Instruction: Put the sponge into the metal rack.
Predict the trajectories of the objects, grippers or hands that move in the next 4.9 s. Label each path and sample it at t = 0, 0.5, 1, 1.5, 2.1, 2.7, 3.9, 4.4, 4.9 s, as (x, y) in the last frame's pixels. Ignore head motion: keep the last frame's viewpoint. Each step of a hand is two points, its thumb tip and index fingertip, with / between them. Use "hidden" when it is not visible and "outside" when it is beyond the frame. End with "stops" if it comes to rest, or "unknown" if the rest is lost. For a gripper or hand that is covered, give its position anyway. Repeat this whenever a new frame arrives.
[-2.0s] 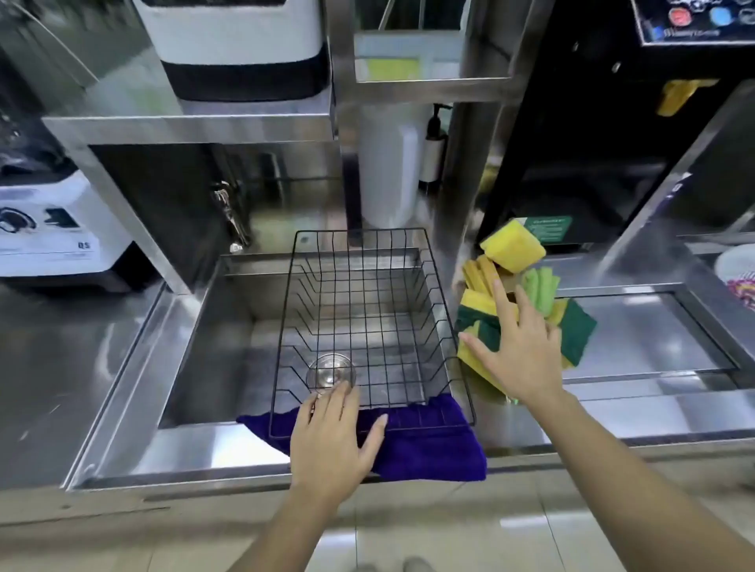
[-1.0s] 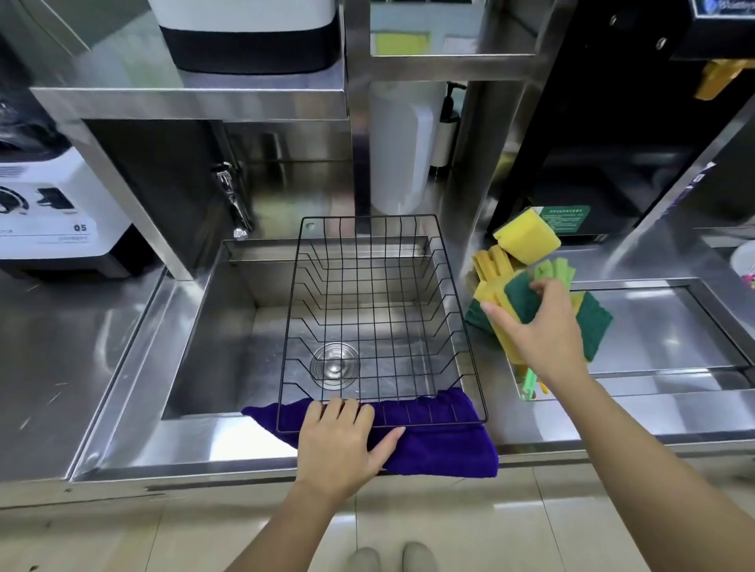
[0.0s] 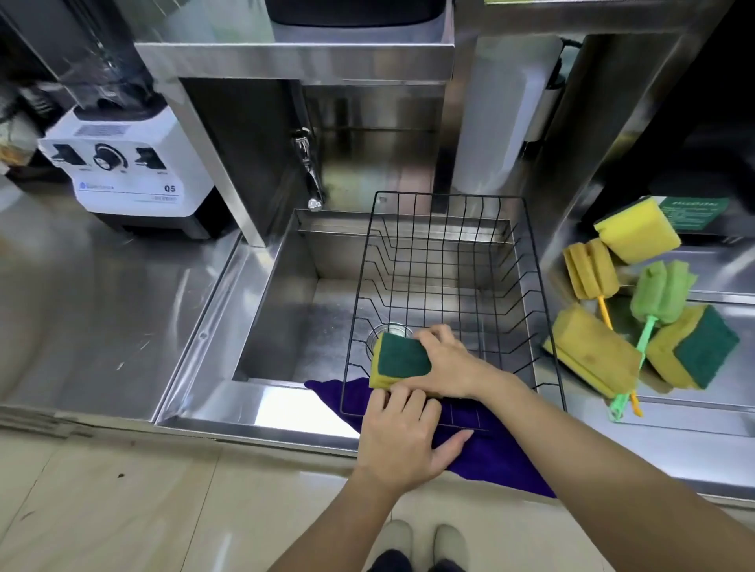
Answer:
yellow sponge with green scouring pad: (593, 350) (593, 350) (593, 350) (619, 382) (525, 277) (442, 322) (414, 319) stops
left hand: (465, 415)/(422, 412) (464, 414)/(423, 411) (471, 419)/(437, 402) (470, 420)/(439, 396) (471, 421)/(440, 396) (470, 422)/(441, 396) (471, 420)/(441, 395) (530, 432)/(495, 410) (530, 433)/(494, 415)
right hand: (390, 383)/(405, 336) (423, 369)/(409, 334) (564, 311)/(577, 290) (576, 358)/(596, 342) (502, 278)/(536, 263) (462, 338)/(435, 318) (454, 324)/(442, 288) (680, 303)/(708, 287) (681, 345)/(705, 377)

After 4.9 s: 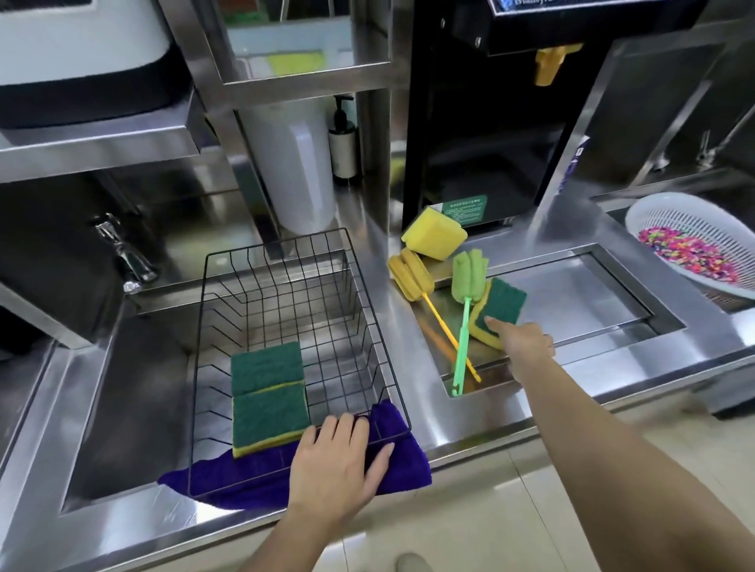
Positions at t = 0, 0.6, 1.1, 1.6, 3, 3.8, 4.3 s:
yellow sponge with green scouring pad: (497, 313) (469, 244) (290, 288) (279, 304) (263, 330) stops
yellow sponge with dark green pad: (433, 233) (433, 233) (433, 233) (433, 233) (433, 233) (426, 239) (384, 193)
left hand: (383, 438)/(355, 433) (369, 446)/(342, 422) (310, 450)/(274, 445) (312, 452)/(274, 449) (361, 442)/(329, 425) (402, 425)/(359, 425) (389, 422)/(344, 422)
right hand: (487, 315)/(516, 333) (473, 250)/(507, 256) (304, 285)/(323, 274) (291, 288)/(308, 287) (337, 294)/(333, 292) (445, 251)/(448, 223) (388, 222)/(382, 180)

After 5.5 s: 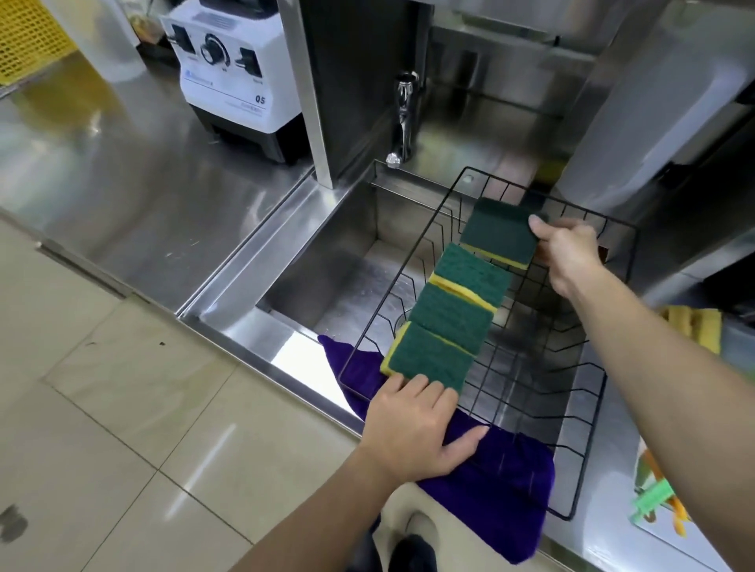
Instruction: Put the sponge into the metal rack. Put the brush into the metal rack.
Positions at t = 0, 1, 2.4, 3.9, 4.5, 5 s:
yellow sponge with dark green pad: (501, 232) (489, 242) stops
yellow sponge brush with orange handle: (691, 329) (691, 329) outside (527, 299) stops
green sponge brush: (661, 491) (661, 491) (661, 491) (661, 491) outside outside
left hand: (483, 414)/(440, 405) (488, 421)/(443, 409) (530, 455)/(484, 437) (524, 451)/(487, 442) (585, 496)/(537, 465) (582, 501)/(536, 467)
right hand: (526, 217)/(542, 219) (588, 258)/(587, 256) outside (633, 302)/(620, 303) outside outside

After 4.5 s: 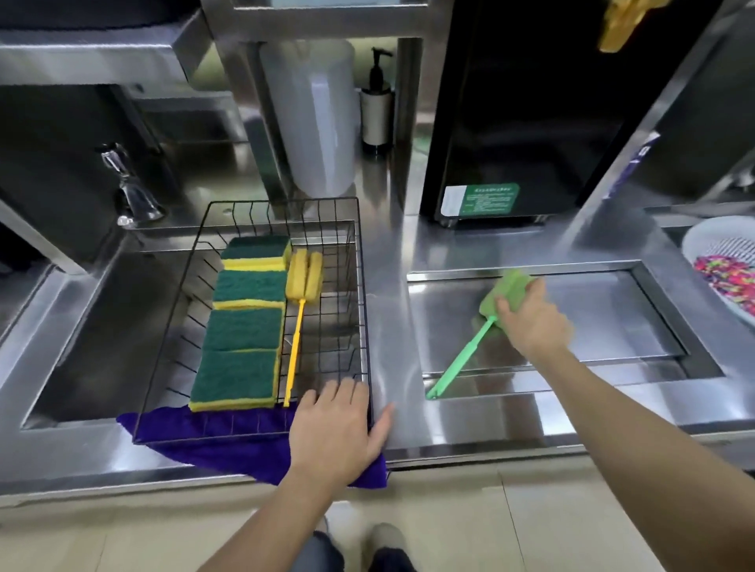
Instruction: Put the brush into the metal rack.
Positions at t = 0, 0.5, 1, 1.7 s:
green sponge brush: (503, 301) (493, 271) (372, 207) (319, 274)
left hand: (387, 402)/(355, 403) (385, 406)/(354, 405) (321, 391)/(293, 408) (316, 394)/(295, 408)
right hand: (499, 296)/(533, 294) (475, 287)/(509, 265) (354, 238)/(387, 203) (333, 312)/(328, 282)

